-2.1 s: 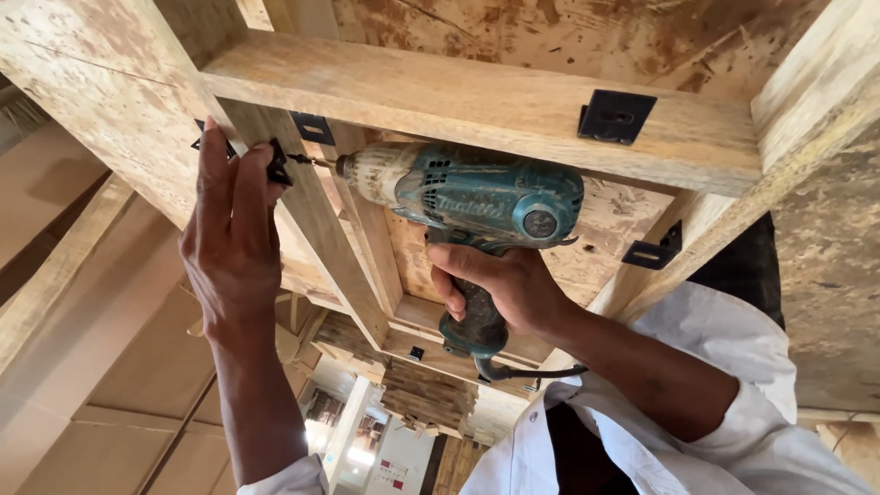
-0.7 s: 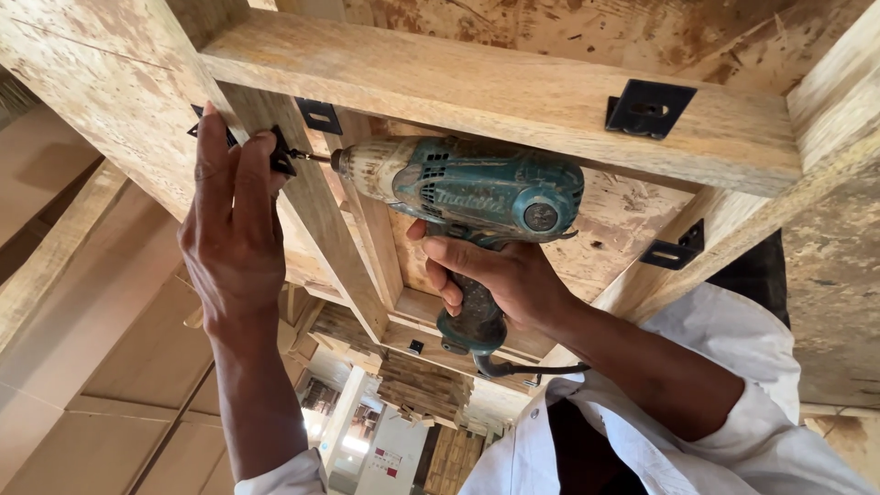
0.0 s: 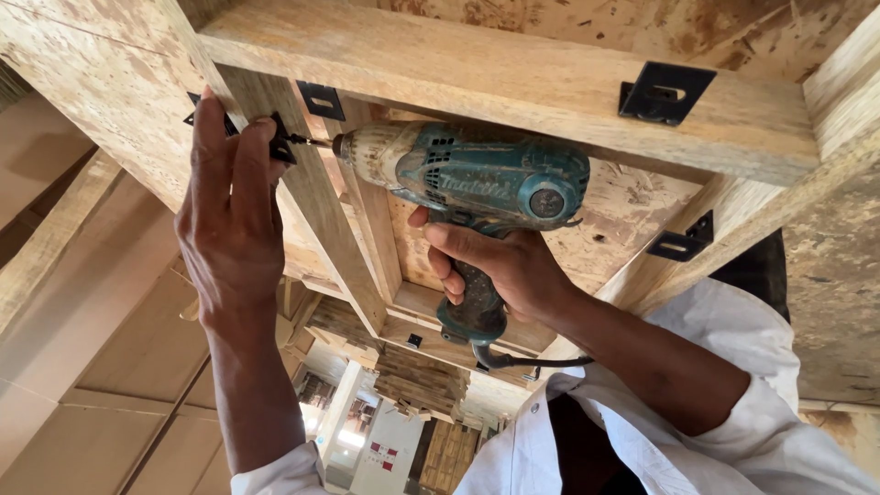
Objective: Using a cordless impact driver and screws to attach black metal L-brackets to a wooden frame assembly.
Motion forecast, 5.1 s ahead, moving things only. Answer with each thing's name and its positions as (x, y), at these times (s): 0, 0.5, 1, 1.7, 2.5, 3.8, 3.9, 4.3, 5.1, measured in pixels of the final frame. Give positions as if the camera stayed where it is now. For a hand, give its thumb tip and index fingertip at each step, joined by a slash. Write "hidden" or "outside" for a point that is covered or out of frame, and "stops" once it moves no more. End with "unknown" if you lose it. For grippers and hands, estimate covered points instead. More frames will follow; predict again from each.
teal Makita impact driver: (474, 187) (476, 183) (477, 187) (474, 190) (469, 189) (461, 189) (460, 191) (452, 191) (412, 243)
black metal L-bracket: (279, 140) (278, 136) (279, 136) (280, 136) (287, 141) (284, 139) (283, 139) (279, 146) (238, 168)
left hand: (268, 144)/(263, 127) (268, 145)/(261, 130) (266, 144)/(263, 127) (269, 146)/(264, 133) (278, 148)/(273, 133) (279, 149)/(267, 125) (274, 151)/(265, 125) (276, 155)/(259, 126) (183, 213)/(231, 172)
right hand: (436, 233)/(416, 223) (438, 233)/(421, 222) (437, 235)/(426, 227) (433, 236)/(427, 234) (432, 236)/(418, 228) (422, 238)/(416, 233) (422, 238)/(418, 233) (414, 240)/(405, 230) (386, 285)/(377, 262)

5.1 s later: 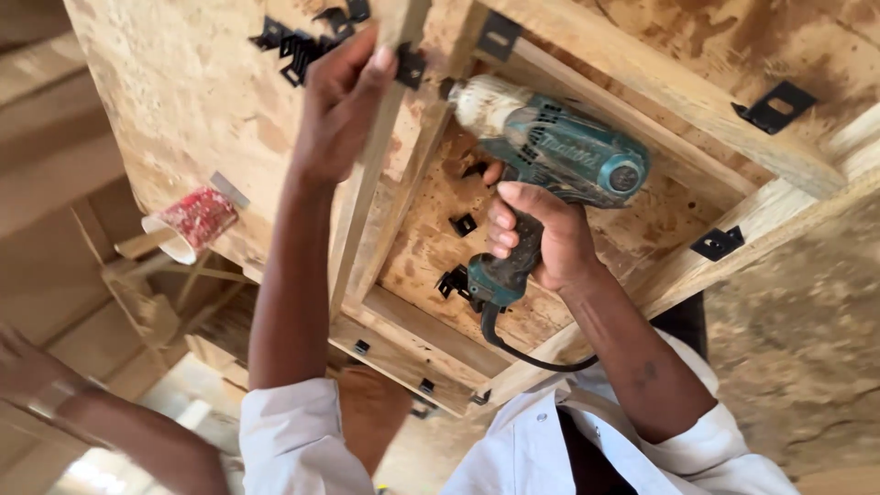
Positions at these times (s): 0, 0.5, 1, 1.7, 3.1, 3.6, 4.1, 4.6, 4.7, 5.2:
teal Makita impact driver: (547, 162) (534, 181) (504, 174) (502, 159) outside (867, 402) outside (781, 401) (729, 394) (672, 449)
black metal L-bracket: (408, 65) (396, 73) (373, 67) (387, 42) hidden outside stops
small black screw: hidden hidden hidden hidden hidden hidden hidden (520, 178) (488, 273) (492, 343)
left hand: (384, 58)/(417, 59) (374, 67)/(388, 10) (349, 61)/(360, 6) (369, 15)/(383, 55) (515, 215)/(521, 196) (585, 26)/outside outside (515, 205)/(532, 186) (489, 295)/(499, 272) (483, 348)/(483, 329)
right hand: (510, 191)/(493, 180) (501, 205)/(495, 195) (482, 198)/(476, 187) (483, 179)/(466, 160) (808, 470)/(793, 401) (782, 397)/(772, 332) (774, 408)/(776, 344) (707, 412)/(675, 349) (675, 420)/(647, 355) (640, 471)/(613, 426)

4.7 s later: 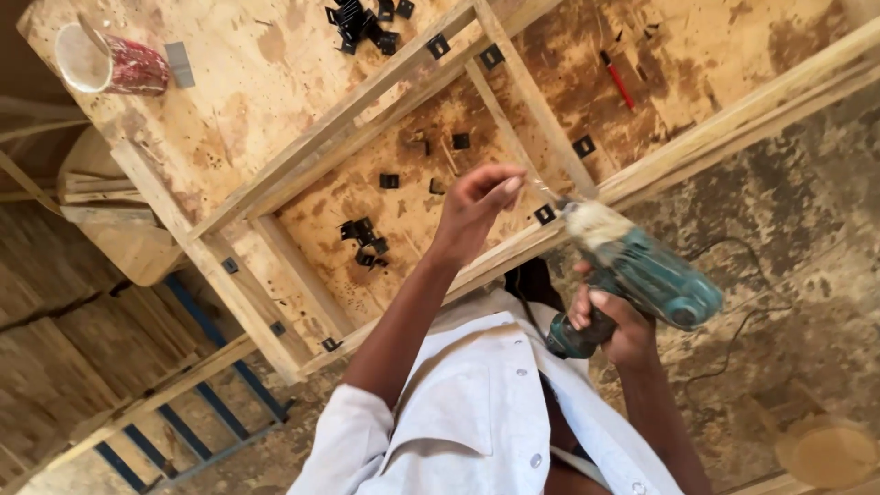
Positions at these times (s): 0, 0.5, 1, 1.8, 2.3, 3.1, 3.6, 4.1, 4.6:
teal Makita impact driver: (633, 272) (603, 311) (558, 295) (558, 181) (574, 155) (568, 132) (573, 127) (575, 125) (583, 120)
small black screw: (524, 176) (491, 242) (440, 257) (431, 116) (495, 61) (504, 43) (515, 39) (523, 37) (526, 34)
left hand: (519, 190)/(526, 181) (482, 246)/(487, 230) (431, 260)/(442, 248) (425, 126)/(425, 101) (493, 77)/(506, 69) outside outside outside outside
right hand: (602, 297)/(581, 269) (578, 337)/(559, 313) (540, 327)/(518, 310) (548, 212)/(513, 203) (554, 174)/(532, 161) (553, 145)/(529, 139) (559, 138)/(534, 131) (562, 133)/(539, 127) (569, 131)/(544, 123)

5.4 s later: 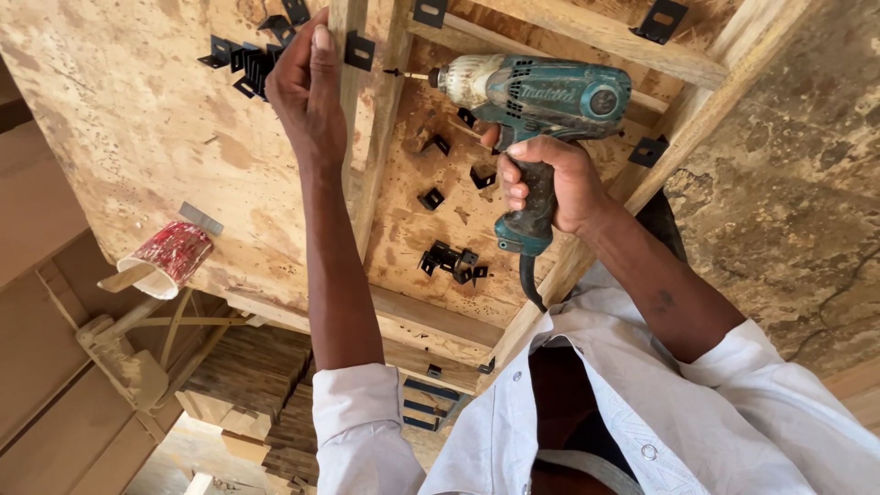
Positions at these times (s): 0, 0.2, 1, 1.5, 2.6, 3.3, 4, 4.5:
teal Makita impact driver: (533, 107) (531, 103) (550, 63) (549, 57) (539, 63) (527, 62) (572, 69) (454, 223)
small black screw: (393, 71) (393, 67) outside outside outside outside hidden hidden
left hand: (320, 40)/(329, 12) (319, 34)/(329, 6) (328, 29)/(339, 4) (341, 7)/outside outside/(363, 30) outside/(354, 44) outside (304, 251)/(297, 213)
right hand: (522, 152)/(491, 142) (518, 147)/(487, 139) (533, 106)/(500, 101) (538, 95)/(500, 91) (532, 84)/(503, 80) (521, 87)/(488, 85) (552, 113)/(520, 102) (463, 275)/(434, 264)

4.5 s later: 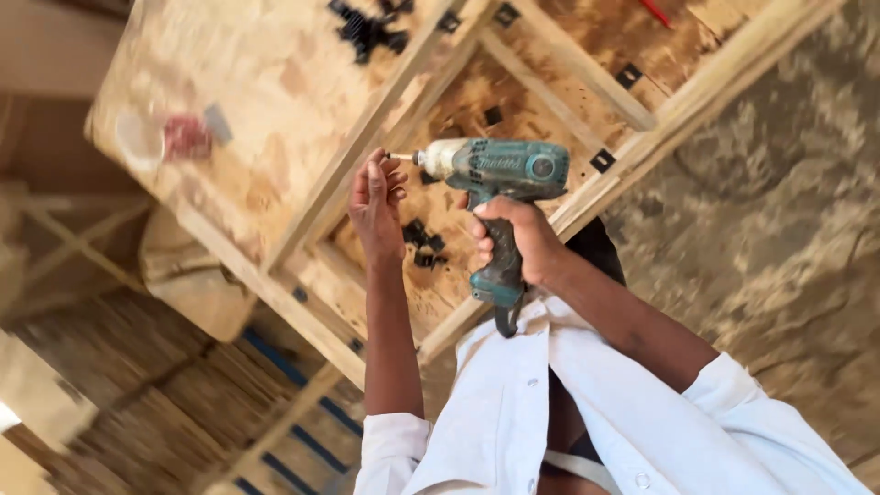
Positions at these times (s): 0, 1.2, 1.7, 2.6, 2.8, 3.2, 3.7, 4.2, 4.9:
teal Makita impact driver: (498, 179) (670, 118) (704, 131) (682, 131) (682, 130) (685, 131) (694, 136) (693, 140) (681, 139)
left hand: (372, 170)/(380, 153) (442, 236)/(435, 230) (435, 238)/(428, 231) (438, 240)/(432, 234) (439, 239)/(433, 233) (442, 234)/(437, 228) (446, 231)/(442, 225) (453, 232)/(450, 224) (474, 211)/(478, 200)
right hand: (484, 210)/(464, 205) (657, 141)/(641, 130) (692, 144)/(667, 127) (672, 140)/(646, 127) (670, 139)/(646, 126) (674, 140)/(649, 128) (688, 145)/(666, 140) (686, 150)/(663, 140) (673, 147)/(649, 145)

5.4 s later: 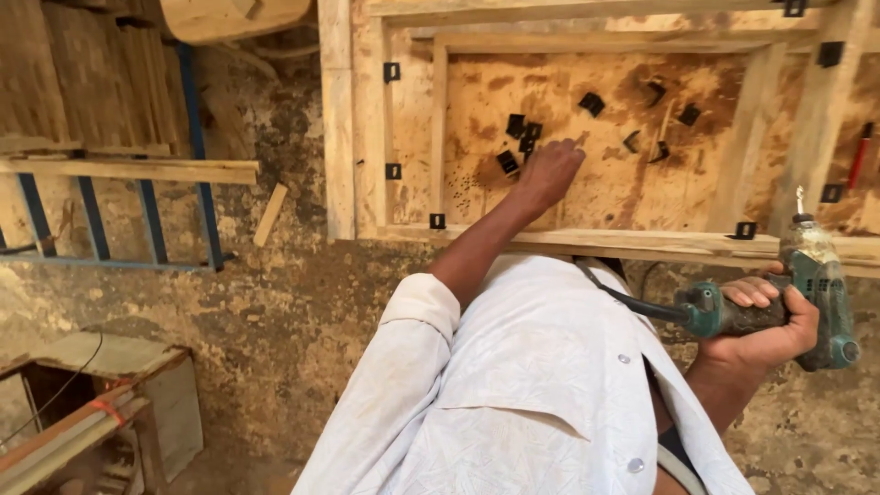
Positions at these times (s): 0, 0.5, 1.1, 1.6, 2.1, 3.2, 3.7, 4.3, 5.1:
teal Makita impact driver: (808, 296) (793, 268) (787, 270) (765, 282) (790, 345) (796, 304) (761, 233) (738, 216) (750, 190)
left hand: (559, 159)/(563, 165) (555, 178)/(554, 167) (420, 74)/(417, 50) (438, 143)/(433, 126) (458, 204)/(401, 168) (585, 189)/(582, 151) (688, 72)/(747, 36) (686, 33)/(698, 20) (703, 49)/(704, 32)
right hand: (800, 294)/(781, 274) (782, 271)/(764, 252) (776, 273)/(757, 255) (805, 264)/(786, 252) (856, 324)/(830, 310) (753, 301)/(752, 290) (763, 226)/(729, 211) (727, 208)/(707, 197) (758, 183)/(718, 165)

